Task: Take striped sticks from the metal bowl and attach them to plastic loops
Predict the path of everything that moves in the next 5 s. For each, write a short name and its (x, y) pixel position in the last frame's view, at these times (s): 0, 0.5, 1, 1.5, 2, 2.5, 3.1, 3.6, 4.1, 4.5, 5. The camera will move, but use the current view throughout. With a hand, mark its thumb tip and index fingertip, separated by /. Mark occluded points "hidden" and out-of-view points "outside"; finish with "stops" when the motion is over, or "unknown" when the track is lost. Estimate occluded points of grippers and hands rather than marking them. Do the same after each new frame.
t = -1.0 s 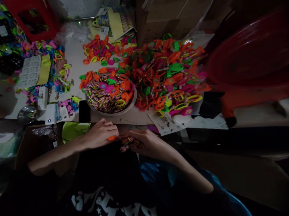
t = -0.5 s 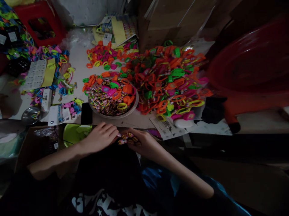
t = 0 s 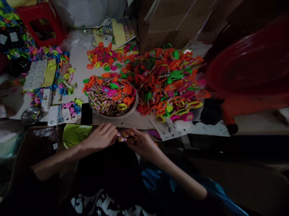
bunch of striped sticks: (128, 137) (129, 134) (129, 132) (129, 133) (131, 134) (126, 139) (130, 139) (124, 144) (124, 144) (131, 140) (124, 142)
left hand: (116, 136)/(115, 132) (115, 135)/(114, 132) (114, 133)/(113, 131) (115, 133)/(114, 130) (117, 141)/(112, 136) (117, 136)/(112, 134) (116, 142)/(112, 139) (115, 142)/(112, 138) (117, 142)/(111, 138) (116, 141)/(112, 140) (116, 138)/(114, 134)
right hand: (127, 141)/(124, 137) (125, 137)/(128, 136) (123, 134)/(128, 134) (124, 136)/(126, 135) (122, 140)/(125, 138) (126, 142)/(124, 137) (123, 142)/(125, 142) (126, 147)/(122, 143) (125, 146)/(121, 142) (124, 143)/(125, 141) (126, 141)/(122, 140)

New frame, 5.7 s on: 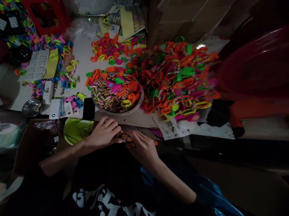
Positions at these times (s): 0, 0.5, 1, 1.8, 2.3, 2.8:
bunch of striped sticks: (126, 140) (124, 140) (133, 132) (124, 142) (121, 145) (126, 142)
orange plastic loop: (120, 133) (118, 132) (110, 129) (114, 134) stops
left hand: (121, 138)/(117, 131) (121, 136)/(117, 133) (119, 132)/(113, 130) (117, 134)/(117, 131) (115, 137)/(114, 136) (119, 139)/(117, 136)
right hand: (128, 139)/(124, 136) (130, 137)/(125, 133) (131, 133)/(130, 128) (131, 141)/(121, 136) (126, 142)/(118, 142) (129, 140)/(123, 139)

